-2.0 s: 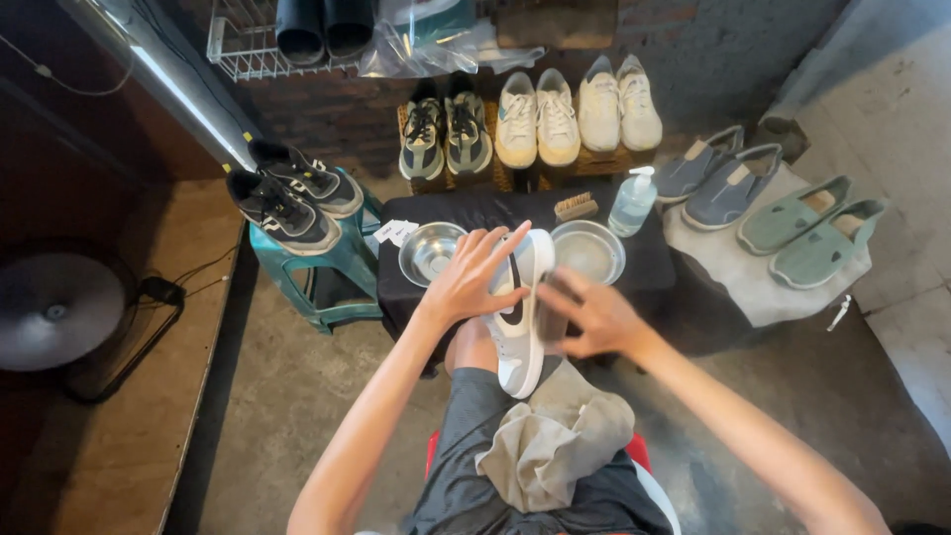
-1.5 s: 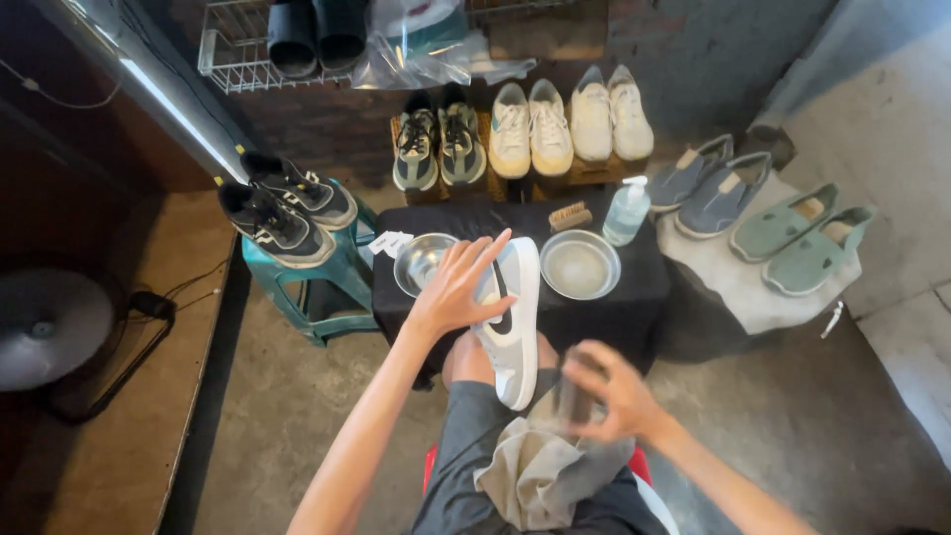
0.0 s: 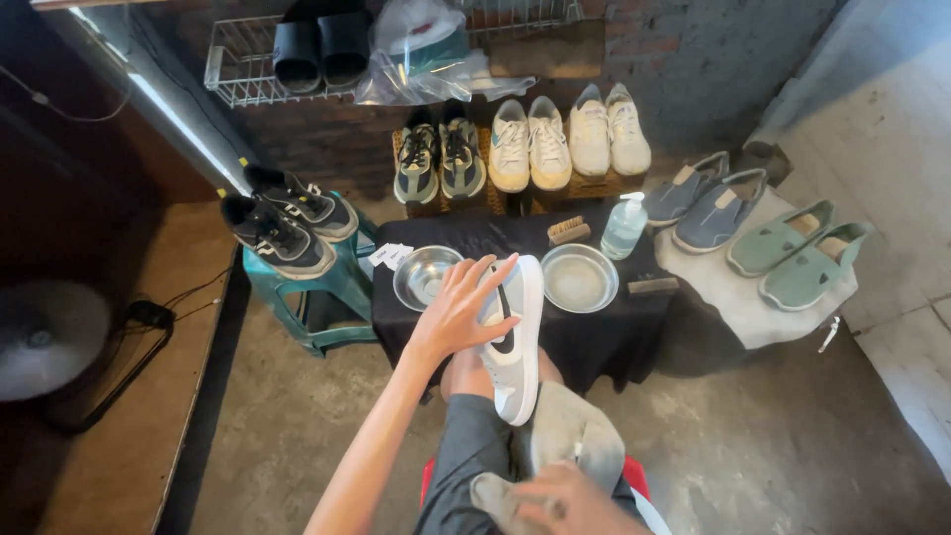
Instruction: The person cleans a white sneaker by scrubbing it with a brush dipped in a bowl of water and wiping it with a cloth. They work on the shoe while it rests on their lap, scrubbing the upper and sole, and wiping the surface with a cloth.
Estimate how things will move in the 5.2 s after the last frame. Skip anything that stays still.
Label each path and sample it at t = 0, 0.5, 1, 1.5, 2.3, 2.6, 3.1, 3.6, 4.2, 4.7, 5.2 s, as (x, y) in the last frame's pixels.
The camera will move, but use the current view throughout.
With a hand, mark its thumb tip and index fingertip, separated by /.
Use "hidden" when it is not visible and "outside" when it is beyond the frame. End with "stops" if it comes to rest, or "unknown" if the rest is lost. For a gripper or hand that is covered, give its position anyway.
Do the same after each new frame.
white and grey high-top sneaker: (514, 339) (512, 347) (509, 339) (513, 343) (508, 330) (503, 338) (521, 358) (546, 371) (545, 370) (526, 367) (508, 337)
grey-beige cloth: (562, 453) (549, 293) (534, 344) (586, 401) (570, 442) (547, 442) (552, 297) (629, 333) (613, 348) (582, 354) (555, 402)
left hand: (515, 316)/(514, 260) (520, 329)/(513, 261) (508, 320)/(499, 247) (516, 313)/(507, 249) (505, 302)/(497, 240) (499, 305)/(488, 242) (525, 344)/(535, 293) (546, 379)/(564, 344) (548, 374)/(561, 333) (535, 356)/(544, 305) (505, 313)/(490, 252)
right hand: (522, 513)/(511, 496) (520, 272)/(531, 252) (517, 364)/(530, 335) (595, 343)/(587, 338) (517, 452)/(528, 409) (542, 445)/(547, 435) (534, 274)/(544, 263) (568, 303)/(587, 303) (568, 288)/(589, 286) (544, 273)/(570, 273) (523, 424)/(529, 387)

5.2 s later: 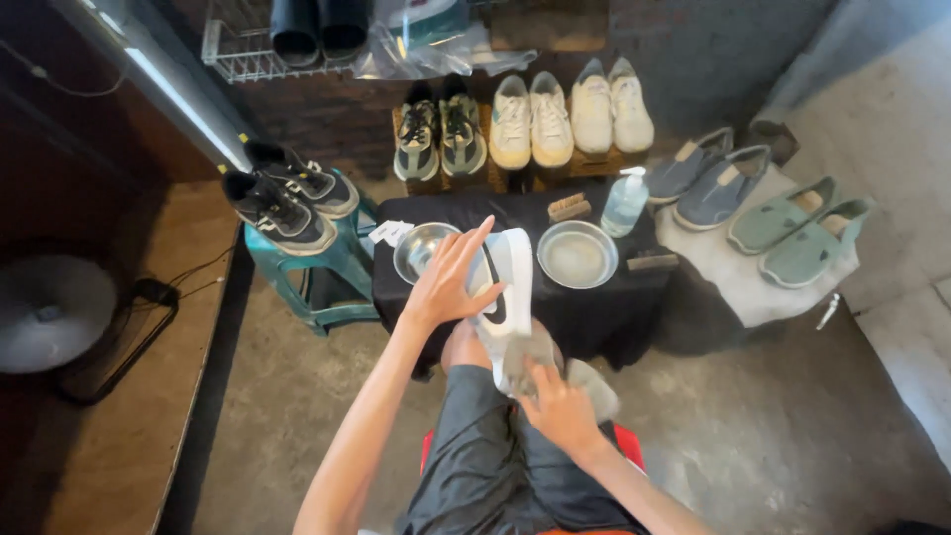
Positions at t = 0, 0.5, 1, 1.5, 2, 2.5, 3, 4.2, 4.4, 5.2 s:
white and grey high-top sneaker: (507, 306) (513, 322) (550, 391) (556, 317) (531, 375) (535, 364) (530, 366) (527, 322) (490, 338) (505, 345)
grey-beige cloth: (553, 372) (549, 440) (603, 454) (578, 436) (541, 258) (566, 301) (555, 303) (540, 472) stops
left hand: (503, 283)/(489, 221) (507, 314)/(496, 259) (563, 449)/(576, 463) (520, 434)/(535, 409) (534, 307)/(558, 259) (549, 333)/(575, 287) (525, 289)/(548, 230) (492, 307)/(470, 263) (518, 271)/(479, 226) (543, 295)/(498, 234)
right hand: (521, 395)/(528, 358) (553, 414)/(539, 400) (589, 351)/(545, 382) (588, 351)/(598, 283) (560, 425)/(564, 331) (558, 401)/(571, 333) (540, 400)/(570, 342) (554, 364)/(562, 292) (512, 381)/(520, 305) (530, 343)/(532, 320)

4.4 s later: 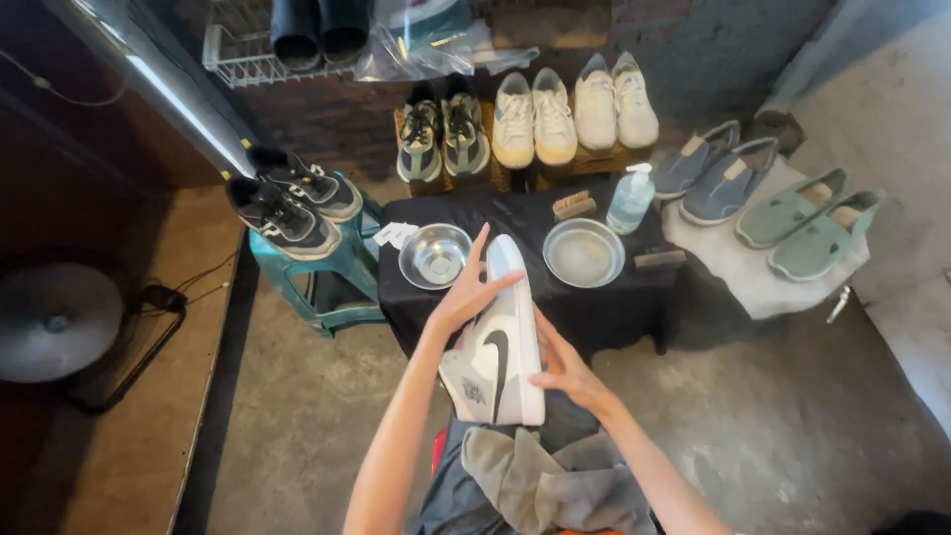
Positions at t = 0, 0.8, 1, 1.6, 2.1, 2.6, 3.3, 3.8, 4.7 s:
white and grey high-top sneaker: (499, 339) (514, 345) (504, 343) (488, 312) (496, 311) (501, 303) (510, 312) (524, 321) (527, 311)
light wooden brush: (574, 205) (574, 205) (574, 205) (574, 205) (574, 205) (569, 201) (564, 286) (570, 318) (564, 313)
left hand: (527, 271)/(485, 225) (553, 294)/(505, 234) (546, 284)/(499, 237) (521, 256)/(488, 206) (519, 250)/(484, 206) (534, 252)/(492, 202) (551, 265)/(502, 210) (478, 296)/(463, 317) (514, 316)/(507, 280)
right hand: (522, 382)/(529, 305) (540, 342)/(541, 319) (521, 336)/(531, 309) (554, 297)/(555, 271) (586, 264)/(605, 247) (549, 222)/(577, 200) (580, 282)/(562, 270) (565, 295)/(560, 280) (564, 291)/(561, 278)

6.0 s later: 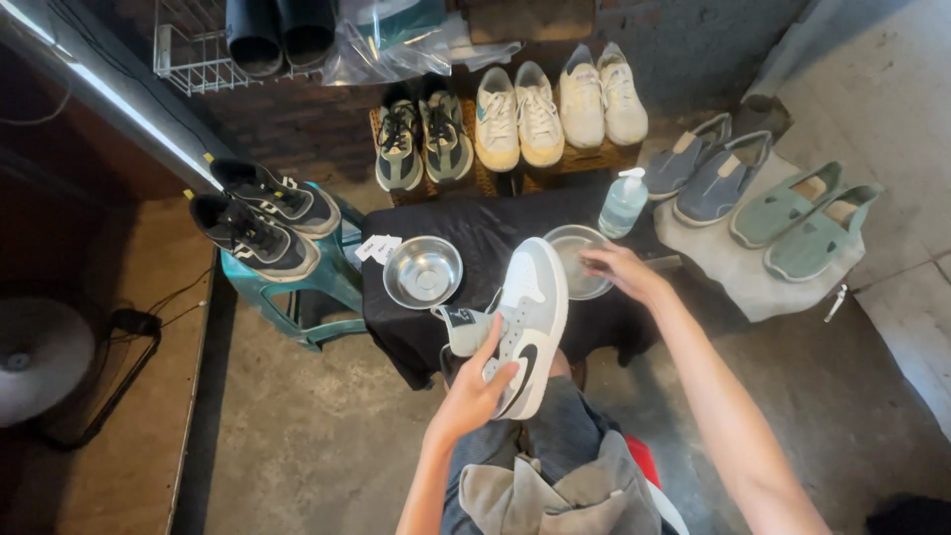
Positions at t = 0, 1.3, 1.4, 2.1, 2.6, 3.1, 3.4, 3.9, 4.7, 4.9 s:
light wooden brush: (596, 265) (593, 258) (601, 266) (531, 473) (533, 411) (508, 442) (500, 459) (485, 487) (485, 473) (500, 444)
left hand: (517, 362)/(501, 314) (505, 360)/(490, 315) (504, 356)/(489, 312) (505, 376)/(491, 315) (493, 357)/(487, 313) (484, 339)/(488, 309) (474, 330)/(489, 305) (465, 323)/(490, 300) (486, 318)/(489, 293) (488, 327)/(484, 297)
right hand: (575, 250)/(592, 242) (568, 255)/(600, 233) (572, 257)/(604, 236) (529, 425)/(515, 365) (511, 364)/(534, 296) (500, 400)/(501, 338) (492, 428)/(485, 369) (479, 445)/(469, 386) (477, 444)/(471, 400) (480, 415)/(518, 356)

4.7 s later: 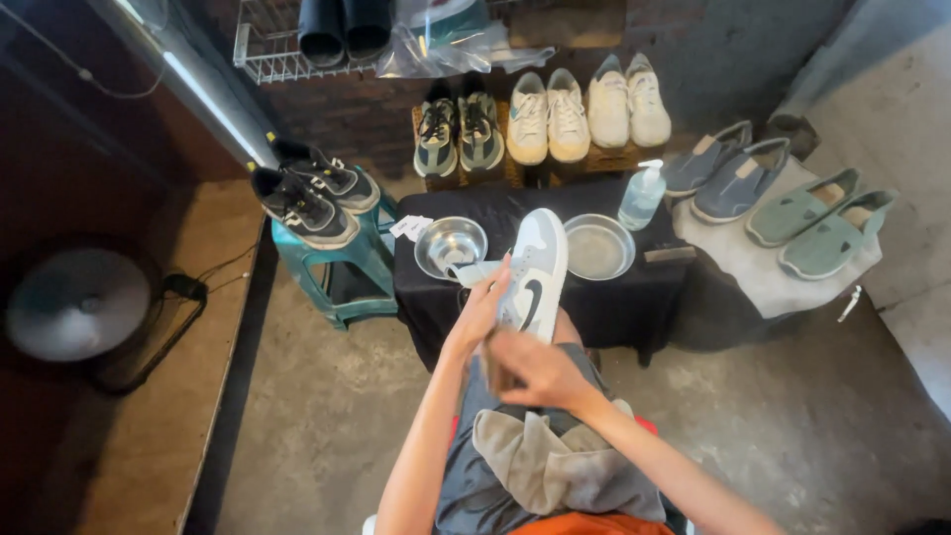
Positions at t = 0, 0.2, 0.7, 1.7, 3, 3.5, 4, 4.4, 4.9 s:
white and grey high-top sneaker: (530, 290) (527, 286) (518, 287) (532, 317) (529, 293) (543, 297) (537, 323) (543, 332) (545, 346)
light wooden brush: (501, 366) (515, 332) (542, 336) (572, 291) (569, 227) (582, 224) (577, 250) (572, 280) (579, 250)
left hand: (507, 272)/(511, 255) (509, 282)/(506, 259) (502, 281)/(497, 257) (527, 356)/(522, 306) (505, 298)/(508, 258) (601, 401)/(602, 343) (553, 251)/(554, 218) (557, 263)/(558, 232) (545, 299)/(548, 249)
right hand: (491, 392)/(489, 348) (496, 363)/(534, 310) (527, 364)/(553, 310) (554, 333)/(568, 262) (551, 237)/(574, 198) (561, 231)/(575, 193) (554, 272)/(569, 207) (549, 311)/(569, 243) (558, 275)/(588, 218)

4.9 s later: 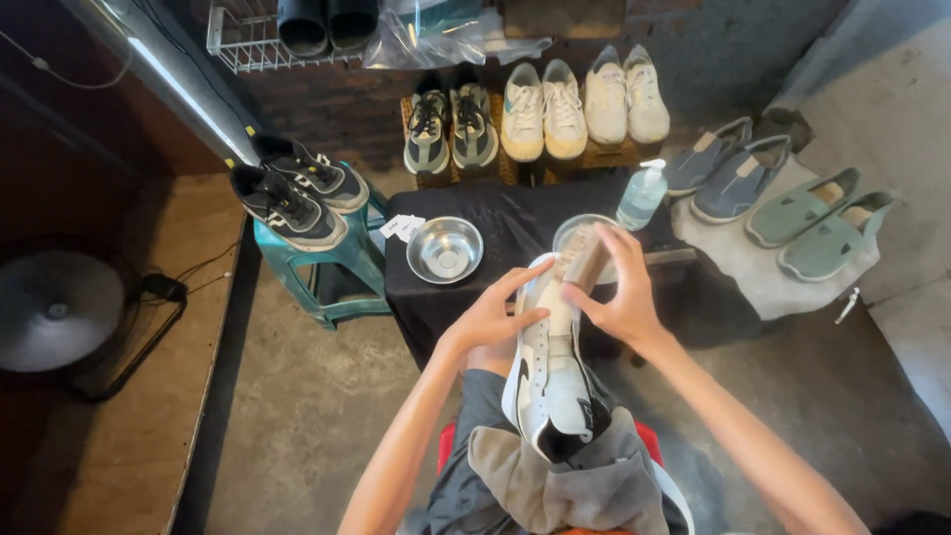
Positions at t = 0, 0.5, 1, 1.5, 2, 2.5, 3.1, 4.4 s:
light wooden brush: (585, 263) (573, 289) (557, 308) (550, 307) (553, 294) (572, 278) stops
left hand: (549, 314)/(551, 260) (568, 356)/(548, 267) (568, 343)/(528, 260) (576, 342)/(522, 257) (581, 343)/(529, 258) (575, 345)/(529, 268) (561, 341)/(516, 264) (555, 344)/(504, 264)
right hand: (562, 289)/(596, 229) (557, 315)/(579, 255) (546, 341)/(548, 277) (531, 339)/(535, 277) (536, 327)/(538, 263) (545, 294)/(565, 245) (545, 287)/(564, 249) (546, 289)/(574, 248)

